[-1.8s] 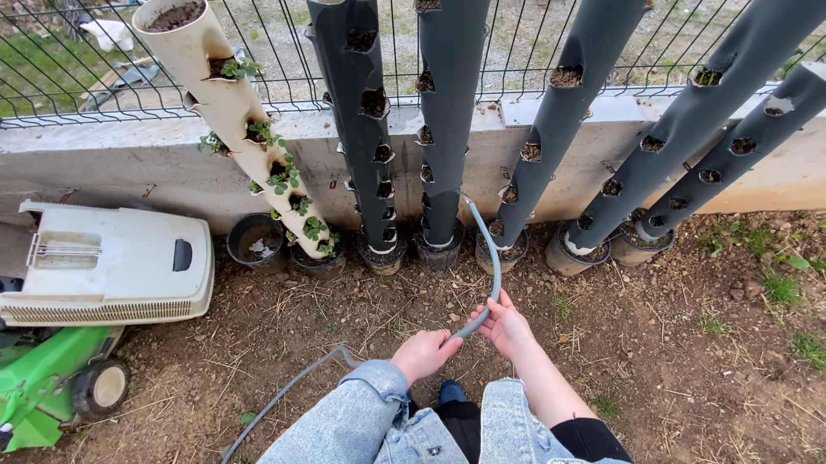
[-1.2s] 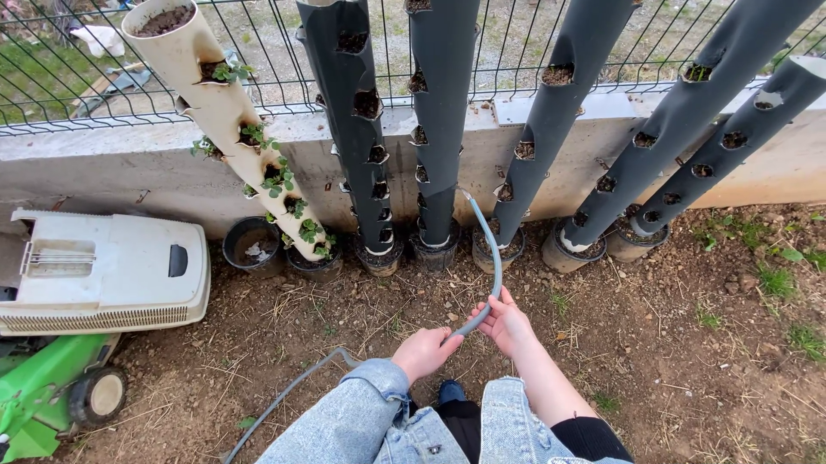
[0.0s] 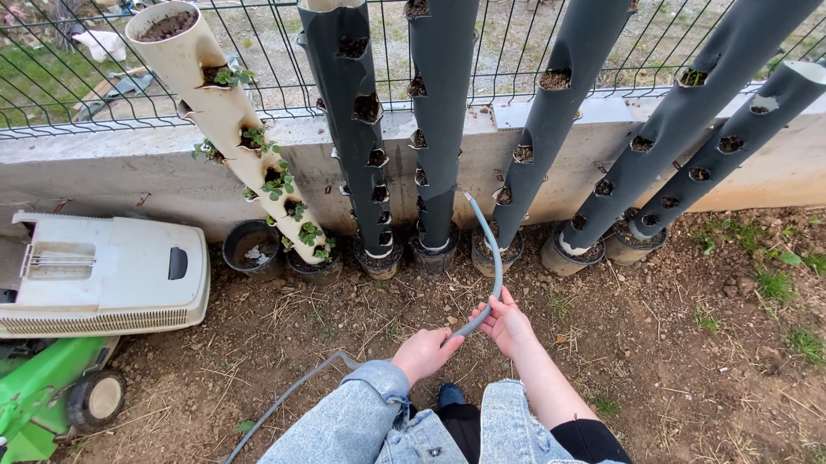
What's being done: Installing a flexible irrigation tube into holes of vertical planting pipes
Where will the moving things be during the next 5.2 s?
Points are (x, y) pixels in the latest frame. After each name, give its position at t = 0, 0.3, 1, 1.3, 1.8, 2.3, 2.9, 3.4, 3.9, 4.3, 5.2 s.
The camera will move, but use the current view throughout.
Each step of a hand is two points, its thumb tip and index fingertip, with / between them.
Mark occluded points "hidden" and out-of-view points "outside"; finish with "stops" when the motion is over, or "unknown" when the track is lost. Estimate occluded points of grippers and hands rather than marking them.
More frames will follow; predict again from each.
gray flexible hose: (493, 300) (492, 300) (489, 299) (484, 296) (479, 292) (476, 290) (476, 289) (480, 289) (483, 284) (487, 278) (498, 266)
left hand: (461, 338)/(447, 353) (460, 338)/(448, 353) (458, 337)/(444, 353) (455, 335)/(443, 352) (449, 333)/(435, 351) (447, 333)/(436, 349) (446, 335)/(436, 347) (450, 332)/(439, 343) (455, 328)/(443, 340) (458, 323)/(448, 328) (467, 307)/(458, 312)
right hand: (491, 299)/(495, 283) (490, 298)/(495, 283) (486, 296)/(491, 280) (483, 294)/(488, 278) (476, 290)/(479, 274) (473, 288)/(476, 272) (473, 285)/(481, 270) (476, 284)/(484, 269) (480, 280)/(489, 266) (485, 273)/(494, 260) (496, 262)/(503, 247)

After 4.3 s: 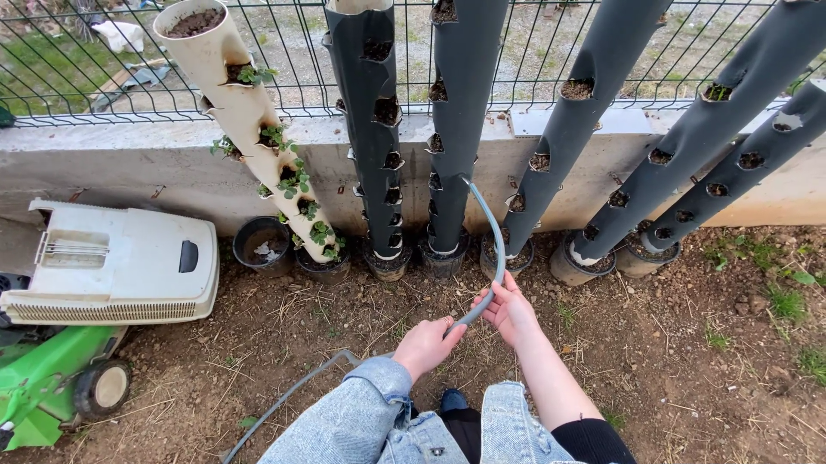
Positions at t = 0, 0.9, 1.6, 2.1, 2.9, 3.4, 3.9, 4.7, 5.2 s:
gray flexible hose: (496, 285) (507, 274) (508, 269) (507, 268) (503, 267) (498, 265) (492, 262) (483, 259) (483, 261)
left hand: (465, 330)/(454, 334) (475, 314)/(465, 318) (475, 311)/(463, 314) (475, 310)/(462, 316) (469, 310)/(457, 317) (463, 309)/(453, 314) (460, 308)/(450, 310) (449, 305)/(439, 313) (450, 306)/(440, 312)
right hand: (493, 280)/(502, 267) (505, 269)/(512, 254) (505, 266)/(513, 252) (505, 265)/(513, 251) (501, 264)/(509, 250) (496, 261)/(504, 246) (490, 258)/(497, 243) (480, 254)/(489, 237) (482, 256)/(491, 240)

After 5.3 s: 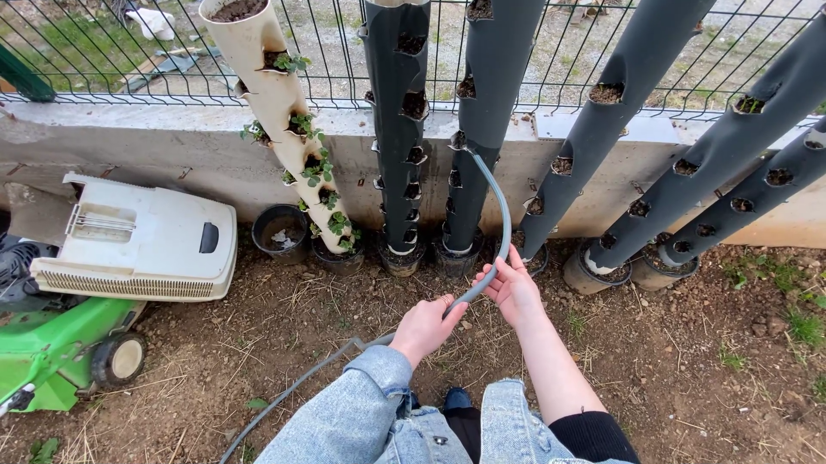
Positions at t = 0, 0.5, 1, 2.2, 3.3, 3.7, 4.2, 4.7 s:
gray flexible hose: (499, 264) (502, 265) (505, 255) (502, 227) (505, 229) (513, 233) (527, 235) (548, 233)
left hand: (465, 305)/(455, 309) (468, 307)/(458, 309) (467, 300)/(457, 306) (459, 282)/(448, 283) (462, 282)/(452, 281) (466, 284)/(456, 296) (482, 289)/(471, 298) (519, 292)/(507, 301)
right hand: (497, 258)/(508, 243) (499, 260)/(509, 245) (503, 252)/(513, 236) (497, 230)/(510, 206) (501, 228)/(517, 211) (509, 234)/(524, 214) (521, 237)/(533, 219) (544, 235)/(547, 216)

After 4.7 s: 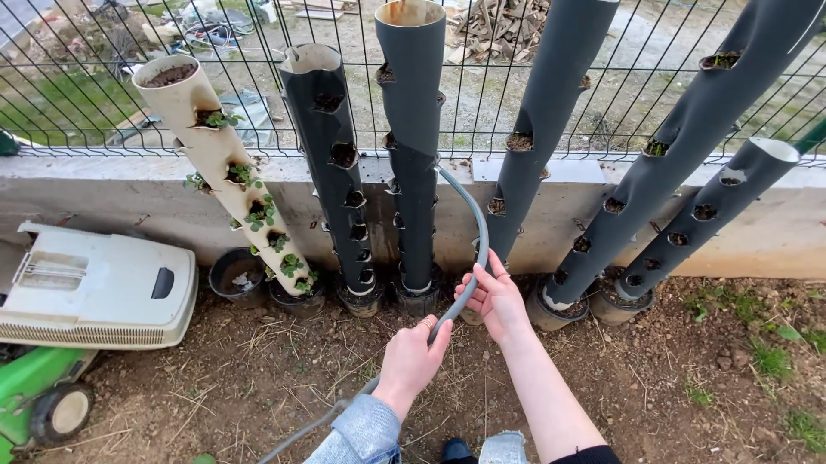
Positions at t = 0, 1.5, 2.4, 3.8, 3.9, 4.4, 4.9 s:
gray flexible hose: (480, 266) (494, 265) (506, 256) (519, 224) stops
left hand: (448, 324)/(441, 333) (473, 321)/(461, 329) (494, 314)/(480, 321) (505, 282)/(488, 283) stops
right hand: (476, 267)/(484, 248) (496, 259)/(498, 242) (507, 251)/(503, 233) (522, 210)/(518, 189) stops

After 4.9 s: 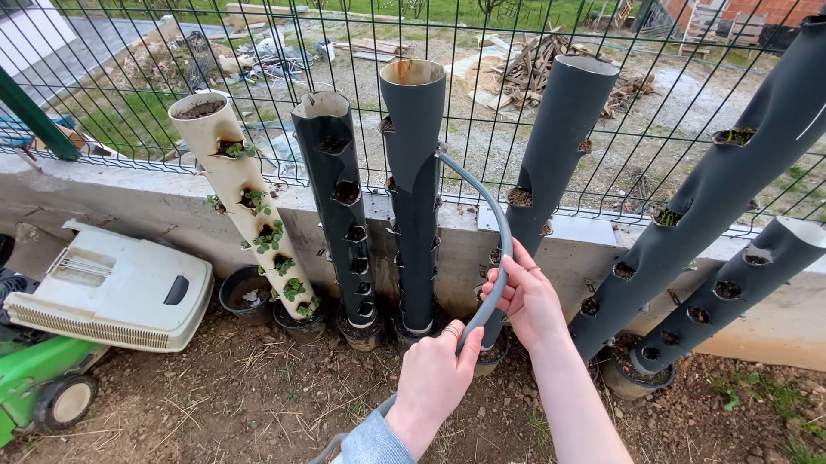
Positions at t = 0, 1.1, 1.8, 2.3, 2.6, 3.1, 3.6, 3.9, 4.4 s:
gray flexible hose: (502, 276) (478, 265) (443, 251) (445, 250) (458, 245) (480, 215) (482, 198) (486, 190) (491, 190)
left hand: (479, 332)/(465, 332) (449, 337)/(439, 335) (402, 333)/(400, 342) (400, 333)/(398, 336) (411, 329)/(406, 330) (431, 308)/(426, 315) (437, 282)/(431, 286) (441, 277)/(434, 283) (445, 278)/(439, 281)
right hand: (506, 260)/(507, 238) (481, 257)/(484, 227) (434, 258)/(453, 223) (436, 257)/(460, 223) (449, 252)/(474, 216) (474, 223)/(498, 190) (478, 195)/(498, 165) (481, 190)/(500, 160) (486, 190)/(507, 160)

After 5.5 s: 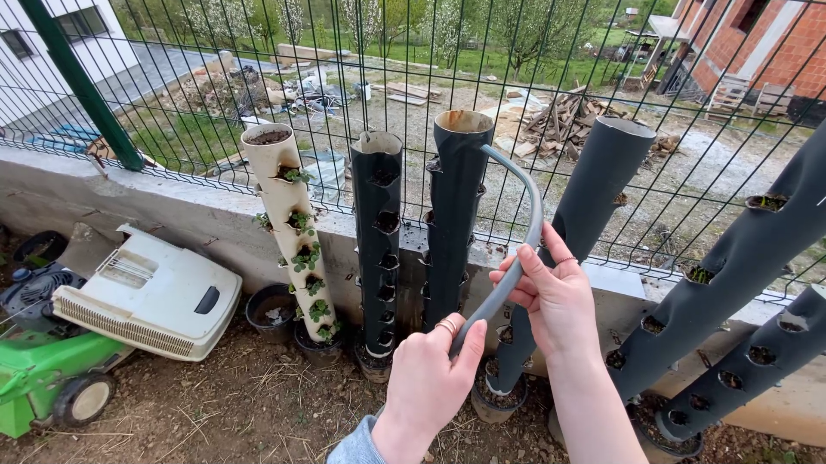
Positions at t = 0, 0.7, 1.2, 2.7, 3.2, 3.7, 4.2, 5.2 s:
gray flexible hose: (528, 250) (520, 317) (519, 345) (541, 393) (549, 425) (545, 449) outside outside
left hand: (481, 326)/(474, 337) (477, 387)/(466, 396) (476, 404)/(463, 423) (482, 430)/(462, 447) outside outside outside outside
right hand: (524, 250)/(541, 222) (512, 317)/(535, 295) (511, 346)/(526, 323) (532, 391)/(561, 380) (535, 429)/(556, 412) (528, 456)/(552, 445) outside/(539, 459) outside

